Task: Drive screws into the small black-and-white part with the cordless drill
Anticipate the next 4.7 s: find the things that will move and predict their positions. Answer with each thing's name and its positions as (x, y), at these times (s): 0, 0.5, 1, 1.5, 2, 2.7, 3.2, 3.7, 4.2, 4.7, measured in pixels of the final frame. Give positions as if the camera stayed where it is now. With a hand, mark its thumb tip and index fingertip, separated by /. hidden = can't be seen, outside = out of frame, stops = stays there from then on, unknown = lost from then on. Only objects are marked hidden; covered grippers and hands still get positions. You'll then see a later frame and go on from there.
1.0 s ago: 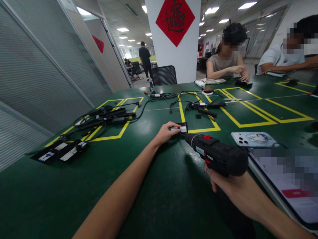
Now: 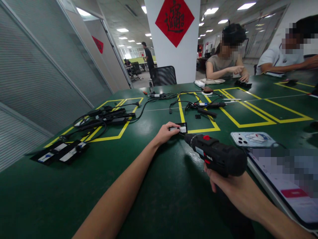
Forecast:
right hand: (209, 169)/(208, 176) (208, 169)/(210, 179) (208, 168)/(213, 184) (208, 168)/(209, 179) (208, 169)/(210, 181) (208, 168)/(213, 183) (208, 169)/(213, 183) (208, 168)/(211, 181) (209, 169)/(209, 180) (208, 169)/(211, 182)

